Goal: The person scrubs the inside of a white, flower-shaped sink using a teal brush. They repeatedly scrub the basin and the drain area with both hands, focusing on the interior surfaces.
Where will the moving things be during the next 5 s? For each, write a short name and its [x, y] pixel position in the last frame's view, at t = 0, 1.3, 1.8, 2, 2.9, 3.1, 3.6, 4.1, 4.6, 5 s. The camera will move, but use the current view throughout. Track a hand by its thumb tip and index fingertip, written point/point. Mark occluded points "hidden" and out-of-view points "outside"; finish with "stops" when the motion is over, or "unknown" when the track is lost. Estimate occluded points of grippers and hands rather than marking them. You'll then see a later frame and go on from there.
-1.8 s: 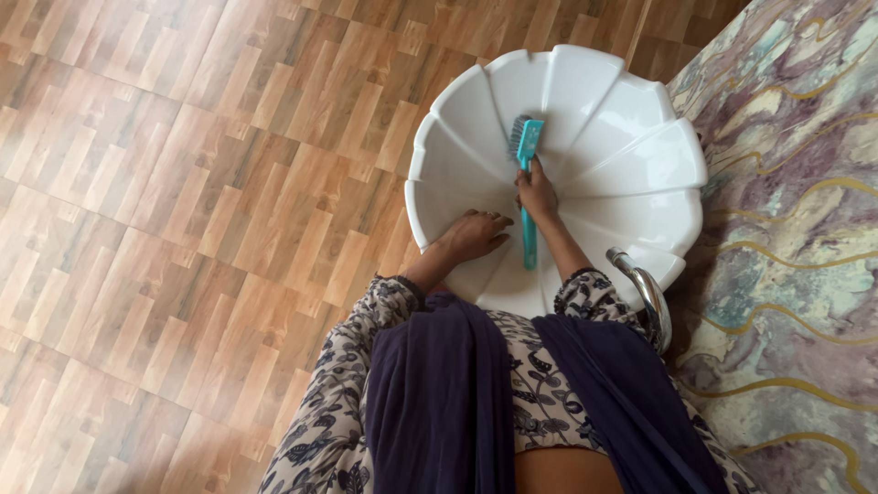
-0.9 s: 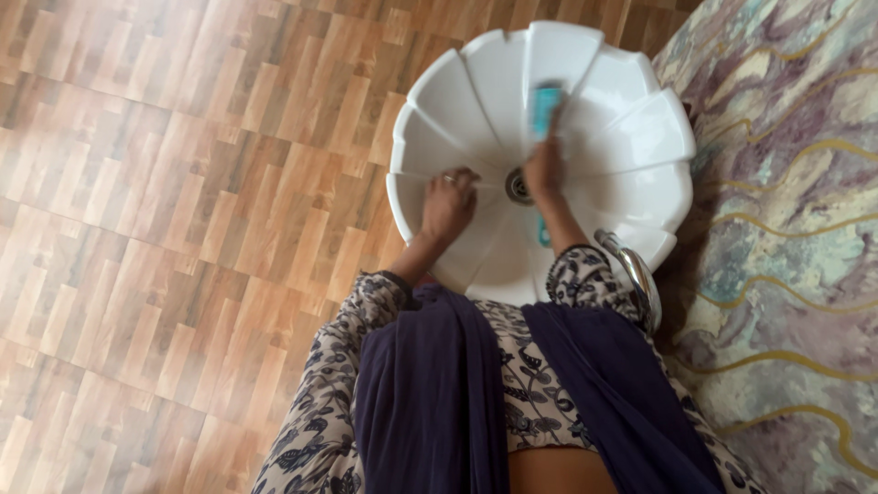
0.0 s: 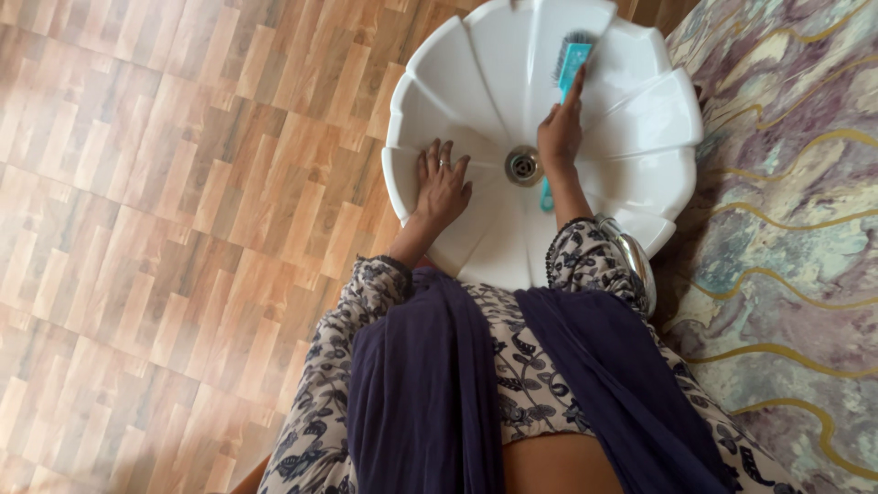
teal scrub brush: [561, 118] [493, 147] [490, 141] [549, 109] [564, 101] [527, 115] [496, 137] [502, 137] [568, 146] [536, 159]
left hand: [468, 186]/[465, 156] [467, 200]/[465, 170] [469, 202]/[469, 170] [474, 201]/[473, 170] [482, 205]/[479, 175] [482, 206]/[479, 174] [481, 207]/[478, 173] [484, 194]/[478, 153] [475, 178]/[478, 149] [474, 177]/[477, 150]
right hand: [549, 111]/[568, 78] [488, 143]/[492, 103] [495, 141]/[497, 95] [542, 98]/[577, 70] [572, 84]/[598, 70] [525, 103]/[536, 82] [496, 121]/[497, 99] [496, 117]/[499, 100] [579, 127]/[594, 121] [553, 128]/[534, 140]

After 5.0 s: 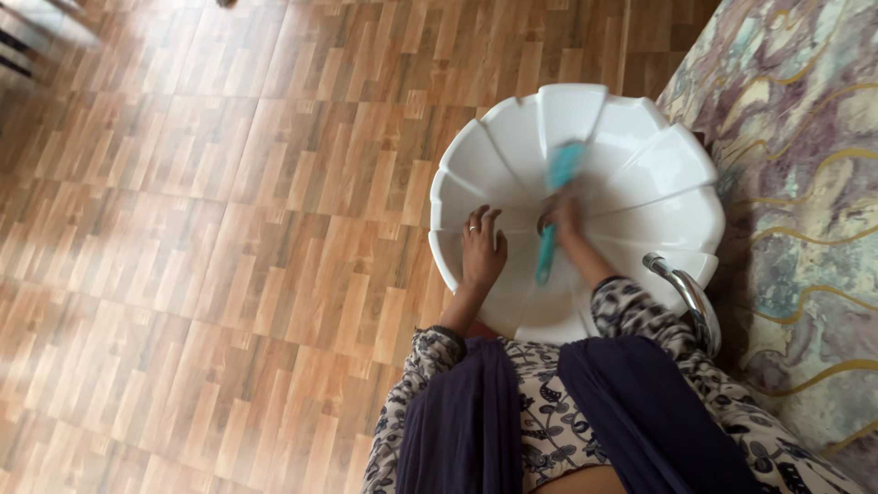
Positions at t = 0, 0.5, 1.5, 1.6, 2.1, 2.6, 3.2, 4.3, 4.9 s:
teal scrub brush: [554, 210] [520, 234] [510, 239] [515, 239] [524, 258] [513, 282] [498, 229] [511, 242] [511, 242]
left hand: [499, 235]/[497, 211] [505, 228]/[500, 210] [505, 234]/[496, 211] [504, 236]/[498, 218] [487, 231]/[498, 211] [488, 224]/[488, 206] [488, 229]/[485, 207] [482, 243]/[489, 204] [492, 244]/[492, 206]
right hand: [565, 180]/[548, 193] [521, 203]/[512, 213] [520, 277]/[516, 240] [531, 289]/[525, 250] [535, 297]/[526, 283] [552, 307]/[530, 300] [525, 294]/[502, 287] [540, 295]/[521, 287] [521, 292]/[502, 280]

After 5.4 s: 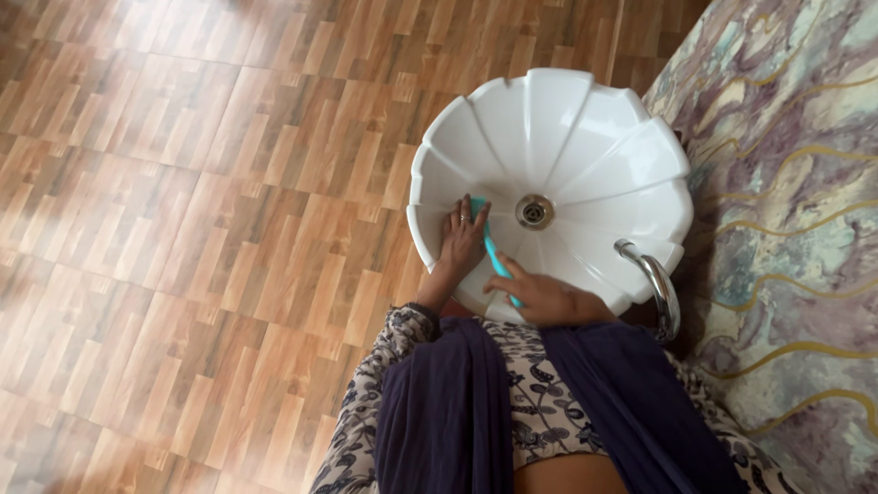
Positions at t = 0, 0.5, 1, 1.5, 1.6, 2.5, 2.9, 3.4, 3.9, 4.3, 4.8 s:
teal scrub brush: [491, 248] [510, 166] [523, 134] [507, 141] [509, 138] [532, 267] [521, 330] [518, 297] [513, 276] [515, 257] [513, 266]
left hand: [481, 236]/[487, 197] [487, 250]/[482, 198] [493, 241]/[477, 189] [492, 252]/[481, 200] [495, 252]/[482, 200] [507, 337]/[518, 284] [514, 392]/[513, 348] [493, 371]/[495, 332] [514, 299]/[509, 262] [517, 286]/[511, 261] [522, 286]/[518, 257]
right hand: [511, 304]/[491, 292] [509, 239]/[498, 217] [517, 215]/[504, 193] [503, 223]/[489, 196] [504, 223]/[493, 199] [510, 330]/[509, 303] [509, 364]/[515, 336] [514, 330]/[516, 307] [514, 305]/[514, 290] [505, 288]/[500, 270] [505, 304]/[505, 274]

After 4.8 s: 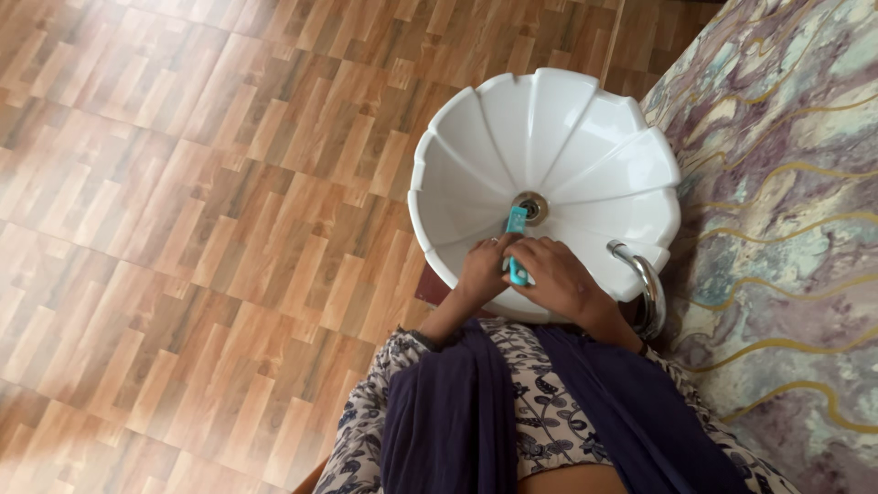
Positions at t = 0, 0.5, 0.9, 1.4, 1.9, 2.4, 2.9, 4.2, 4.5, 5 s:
teal scrub brush: [516, 244] [521, 220] [516, 217] [515, 231] [519, 243] [520, 230] [515, 235] [506, 231] [514, 214] [522, 237]
left hand: [521, 265]/[519, 236] [522, 253]/[525, 235] [522, 243]/[526, 227] [522, 257]/[530, 246] [526, 262]/[530, 245] [527, 260]/[533, 240] [522, 261]/[532, 244] [517, 259]/[524, 245] [523, 262]/[533, 240] [523, 265]/[533, 247]
right hand: [508, 279]/[510, 251] [504, 265]/[511, 244] [503, 240]/[508, 217] [507, 268]/[502, 262] [516, 275]/[514, 275] [518, 273]/[511, 268] [532, 284]/[515, 262] [528, 280]/[513, 260] [524, 280]/[512, 275] [532, 269]/[519, 272]

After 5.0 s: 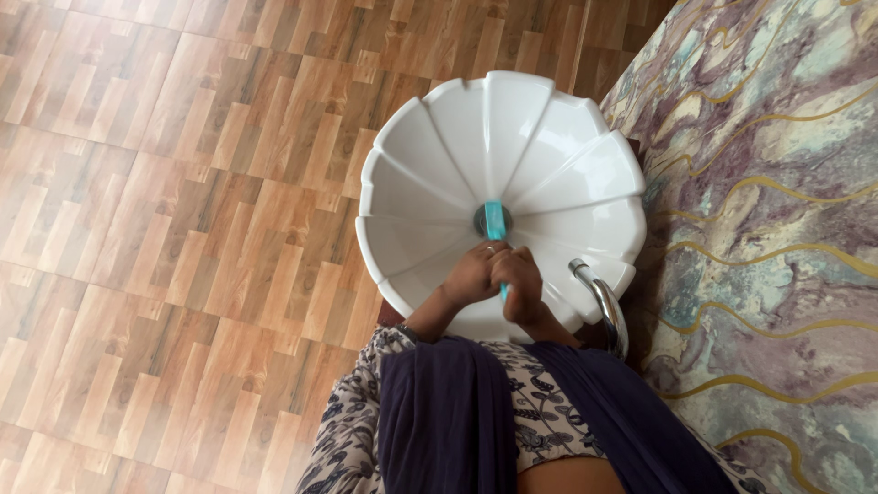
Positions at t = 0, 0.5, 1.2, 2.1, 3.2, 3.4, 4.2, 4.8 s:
teal scrub brush: [499, 248] [497, 245] [504, 246] [499, 238] [508, 232] [508, 220] [524, 257] [513, 265]
left hand: [503, 275]/[512, 256] [507, 267]/[508, 254] [506, 270]/[513, 248] [511, 270]/[516, 244] [508, 260]/[513, 233] [509, 252]/[507, 228] [506, 288]/[502, 268] [526, 288]/[530, 273]
right hand: [508, 283]/[496, 285] [506, 264]/[495, 268] [499, 272]/[491, 270] [504, 266]/[497, 273] [489, 271]/[488, 262] [489, 254]/[490, 231] [489, 314]/[492, 268] [504, 306]/[513, 262]

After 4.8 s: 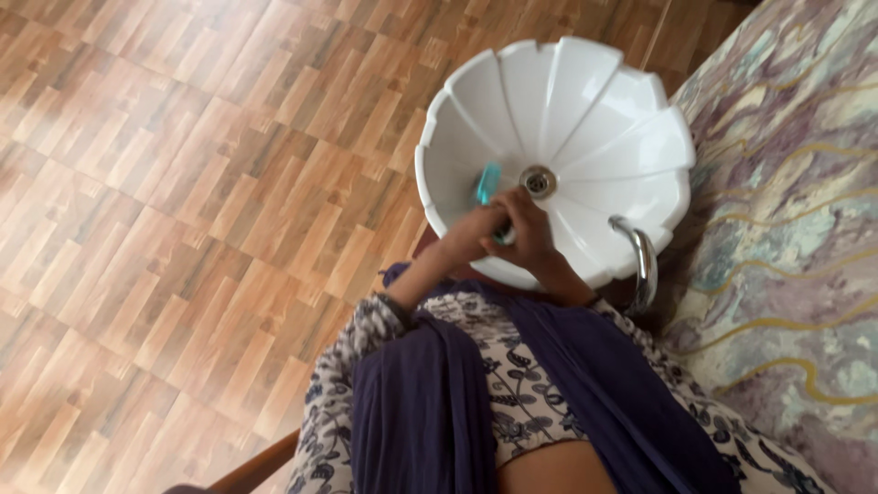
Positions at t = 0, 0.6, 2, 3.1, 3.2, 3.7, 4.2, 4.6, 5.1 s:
teal scrub brush: [492, 204] [477, 216] hidden [489, 175] [504, 170] [497, 170] [476, 168] [469, 174] [474, 167]
left hand: [505, 234]/[511, 219] [492, 235]/[500, 222] [479, 253]/[487, 242] [481, 226]/[480, 177] [481, 226]/[493, 182] [466, 164]/[442, 134] [470, 168]/[450, 138] [470, 170]/[456, 145] [468, 167]/[455, 145]
right hand: [475, 238]/[491, 197] [470, 228]/[478, 186] [453, 249]/[459, 216] [490, 199]/[494, 185] [501, 199]/[508, 181] [497, 198]/[507, 175] [493, 197]/[493, 174] [486, 200]/[481, 183] [490, 198]/[486, 179]

